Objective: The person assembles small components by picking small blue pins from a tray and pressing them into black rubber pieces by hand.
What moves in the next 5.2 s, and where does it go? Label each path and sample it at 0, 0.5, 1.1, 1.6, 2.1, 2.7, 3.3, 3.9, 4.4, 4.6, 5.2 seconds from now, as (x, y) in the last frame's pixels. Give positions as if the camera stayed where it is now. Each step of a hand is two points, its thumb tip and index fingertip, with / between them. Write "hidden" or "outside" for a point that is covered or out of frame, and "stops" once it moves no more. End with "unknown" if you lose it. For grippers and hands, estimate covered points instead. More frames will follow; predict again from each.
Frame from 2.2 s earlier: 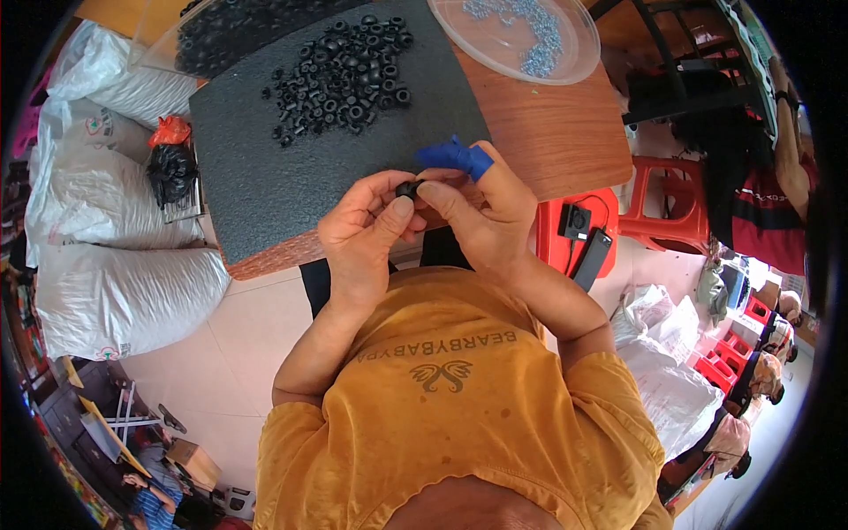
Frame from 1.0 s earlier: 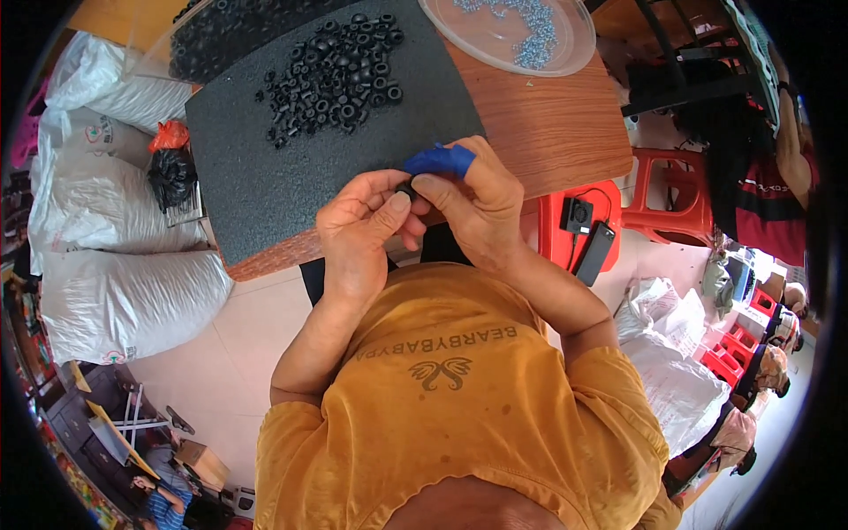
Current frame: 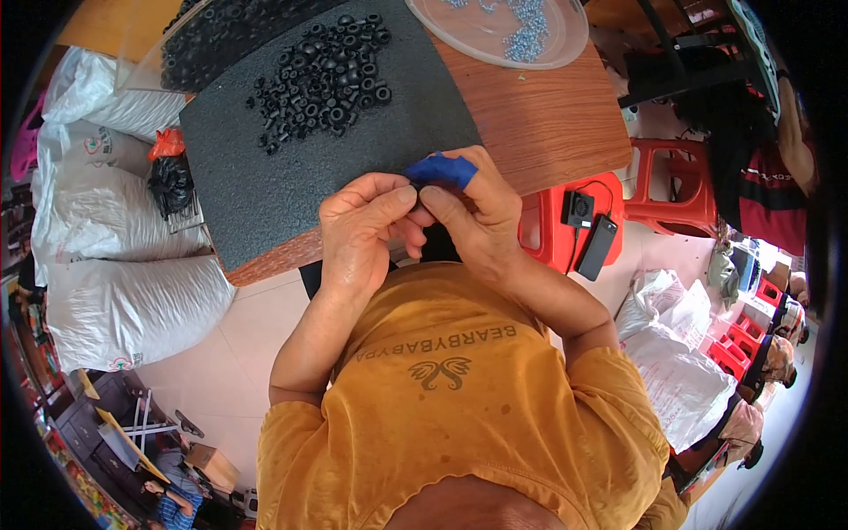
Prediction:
black round cap: hidden hidden hidden hidden hidden hidden hidden hidden (339, 128) (340, 163) hidden
left hand: (407, 186)/(414, 187) (401, 180)/(408, 182) (396, 191)/(415, 196) (398, 197)/(415, 202) (395, 174)/(416, 196) (297, 156)/(292, 140) (342, 122)/(344, 107) (335, 123)/(340, 115) (336, 138)/(337, 122) (334, 169)/(336, 154) (332, 179)/(332, 158)
right hand: (429, 195)/(427, 175) (408, 208)/(423, 185) (414, 207)/(437, 197) (409, 216)/(432, 214) (409, 200)/(439, 205) outside (457, 20)/(482, 20) (524, 30)/(541, 36) (468, 8)/(477, 4) (474, 10)/(485, 9) (465, 12)/(472, 9)

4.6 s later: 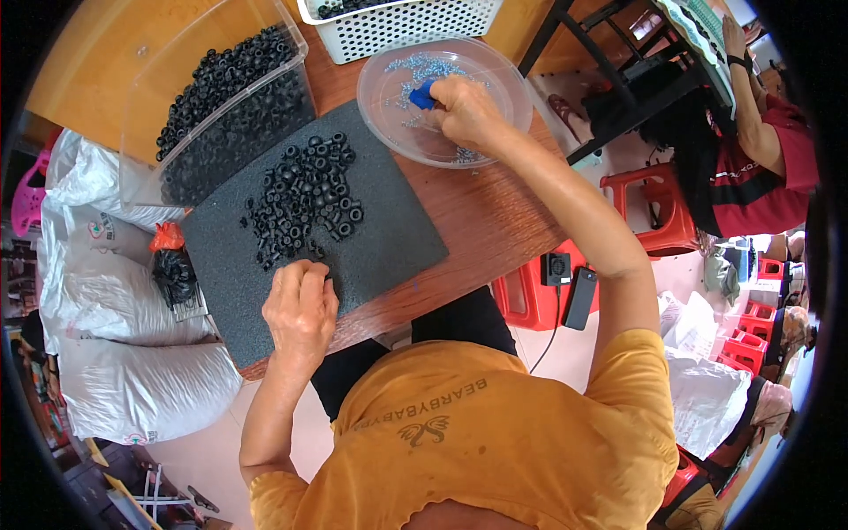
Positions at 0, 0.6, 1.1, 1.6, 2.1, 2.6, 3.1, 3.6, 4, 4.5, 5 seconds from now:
black round cap: (327, 277) hidden hidden (310, 284) (324, 290) (327, 286) (330, 288) (335, 294) (341, 298) (315, 300) (304, 290)
small blue spring pin: hidden hidden hidden (394, 177) (339, 288) (339, 290) (339, 291) hidden hidden hidden hidden
left hand: (323, 282)/(322, 271) (322, 288)/(320, 272) (311, 283)/(307, 265) (310, 287)/(308, 270) (315, 289)/(322, 272) (317, 285)/(322, 271) (321, 290)/(326, 275) (329, 295)/(332, 280) (336, 301)/(345, 287) (308, 304)/(314, 293) (301, 293)/(303, 283)
right hand: (428, 110)/(437, 106) (421, 111)/(427, 107) (428, 118)/(433, 110) (404, 183)/(416, 168) (349, 295)/(343, 277) (347, 298)/(349, 282) (349, 294)/(358, 281) (346, 298)/(350, 284) (347, 294)/(369, 286) (335, 260)/(335, 257) (333, 297)/(321, 286)

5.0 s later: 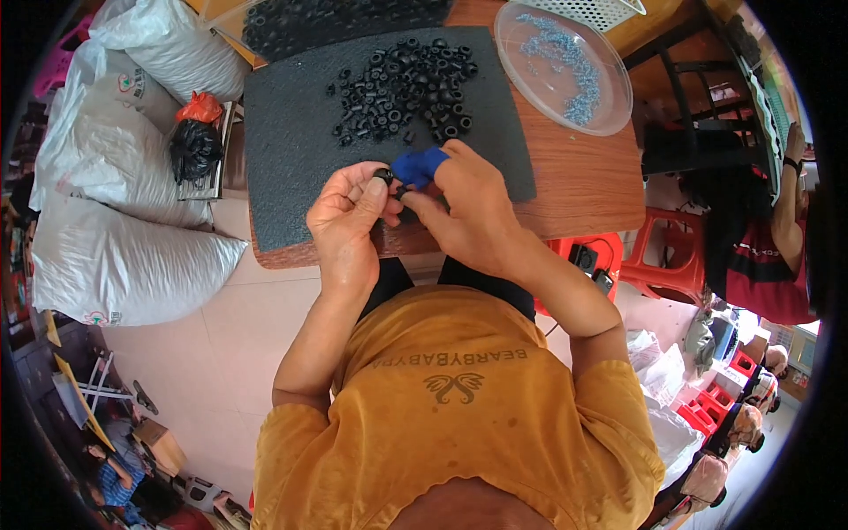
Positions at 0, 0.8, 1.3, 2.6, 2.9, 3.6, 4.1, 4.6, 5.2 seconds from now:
black round cap: (383, 176) (409, 186) (412, 189) (415, 192) (414, 190) (419, 193) stops
small black plug: (401, 192) (423, 182) (429, 186) hidden hidden hidden hidden (436, 182) hidden
left hand: (380, 178)/(383, 169) (399, 185)/(411, 177) (404, 188)/(415, 178) (412, 192)/(418, 181) (412, 189)/(418, 180) (418, 189)/(424, 181) (423, 191)/(429, 182) stops
right hand: (416, 193)/(414, 175) (433, 188)/(446, 158) (442, 189)/(446, 155) (430, 179)/(445, 176) (432, 178)/(445, 173) (431, 177)/(437, 163) (432, 176)/(442, 166) (441, 169)/(449, 159) (432, 178)/(436, 163)

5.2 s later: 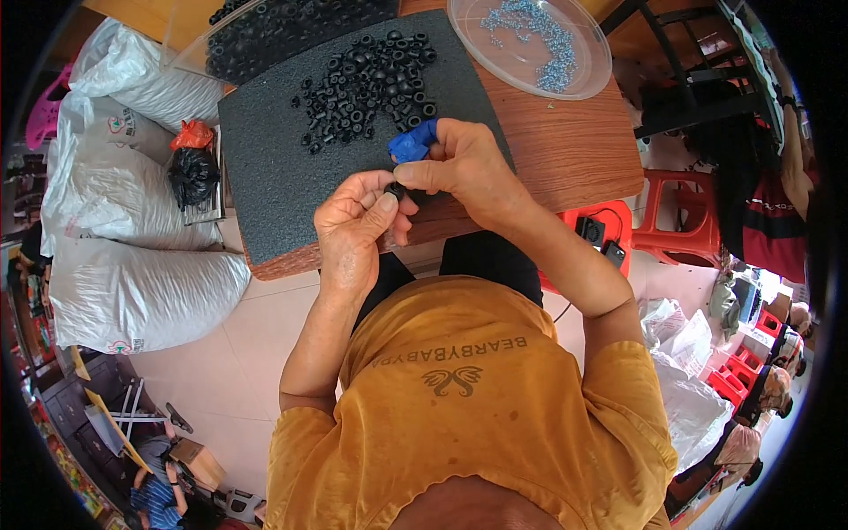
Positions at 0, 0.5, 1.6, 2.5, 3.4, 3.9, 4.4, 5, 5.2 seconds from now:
black round cap: (394, 191) (397, 189) (402, 186) (407, 190) (410, 176) (228, 116) hidden hidden hidden
left hand: (392, 192)/(396, 177) (395, 187)/(401, 176) (397, 187)/(402, 183) (392, 184)/(400, 181) (399, 174)/(415, 182) (347, 166)/(347, 167) (299, 130)/(278, 107) (315, 133)/(296, 110) (313, 134)/(296, 114)
right hand: (399, 173)/(404, 157) (407, 172)/(423, 164) (414, 210)/(423, 175) (410, 204)/(426, 195) (419, 197)/(436, 189) (418, 161)/(431, 164) (396, 187)/(401, 168) (400, 176)/(395, 176) (397, 172)/(388, 171)

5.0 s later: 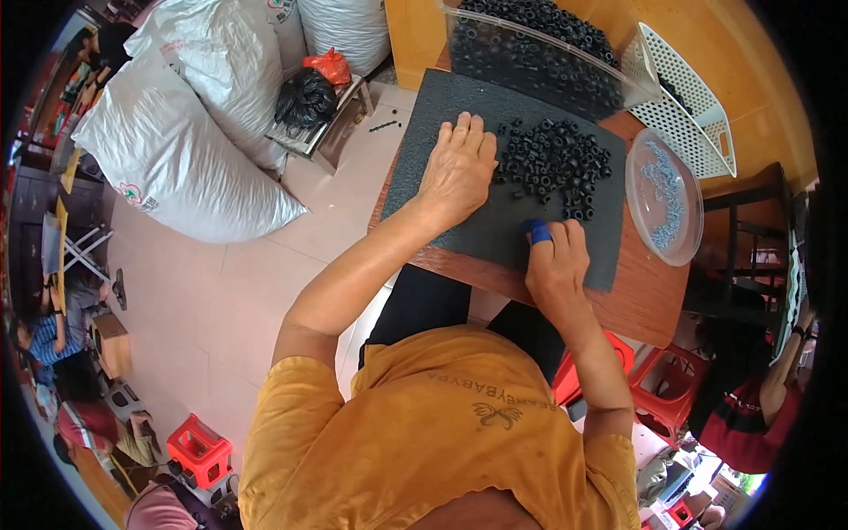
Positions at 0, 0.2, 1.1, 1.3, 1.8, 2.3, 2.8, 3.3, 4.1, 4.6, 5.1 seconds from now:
black round cap: hidden hidden hidden hidden hidden hidden hidden (517, 225) (532, 239) (533, 250) (532, 253)
left hand: (490, 161)/(489, 132) (489, 160)/(487, 135) (475, 175)/(482, 154) (482, 192)/(487, 172) (495, 197)/(500, 184) (546, 141)/(550, 130) (545, 138)/(548, 123) (507, 225)/(524, 211) (532, 249)/(539, 229) (530, 255)/(543, 241) (534, 267)/(540, 244)
right hand: (539, 243)/(541, 242) (541, 239)/(539, 235) (532, 231)/(544, 231) (540, 239)/(555, 239) (528, 241)/(533, 240) (539, 252)/(549, 247) (539, 256)/(548, 259) (543, 244)/(555, 235) (550, 251)/(558, 233) (547, 249)/(558, 241) (545, 246)/(549, 247)

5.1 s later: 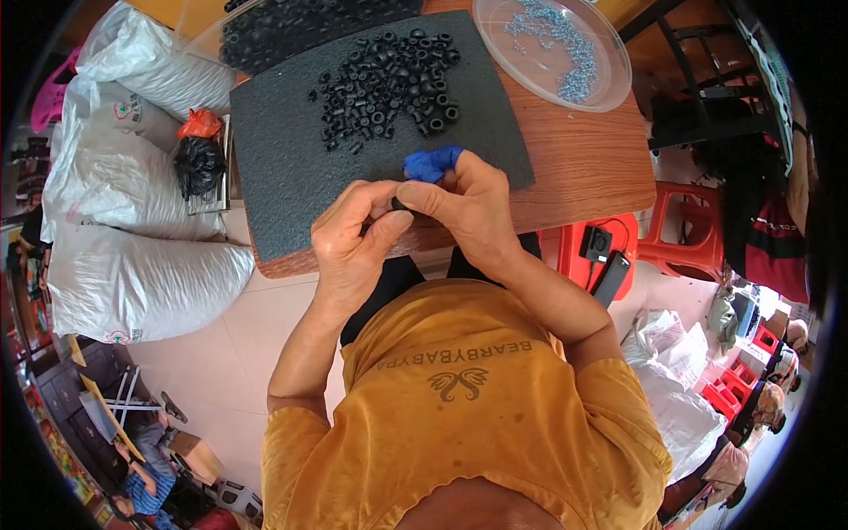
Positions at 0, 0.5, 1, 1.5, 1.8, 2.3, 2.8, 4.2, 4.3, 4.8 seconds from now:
black round cap: (398, 203) (341, 199) (340, 187) (357, 184) (377, 188) (388, 193) (403, 196) (420, 195) stops
small black plug: (356, 148) hidden hidden hidden (400, 179) (400, 185) (413, 188) hidden hidden hidden
left hand: (411, 214)/(400, 188) (340, 201)/(344, 189) (339, 186)/(347, 177) (358, 185)/(361, 172) (375, 192)/(385, 174) (387, 197)/(393, 178) (398, 195)/(416, 187) (406, 187)/(415, 187) stops
right hand: (405, 187)/(419, 183) (370, 170)/(380, 166) (362, 177)/(367, 162) (383, 202)/(380, 185) (410, 177)/(413, 155) (412, 188)/(414, 154) (425, 191)/(426, 168) (425, 212)/(432, 179) (420, 219)/(423, 179) (421, 212)/(436, 196)

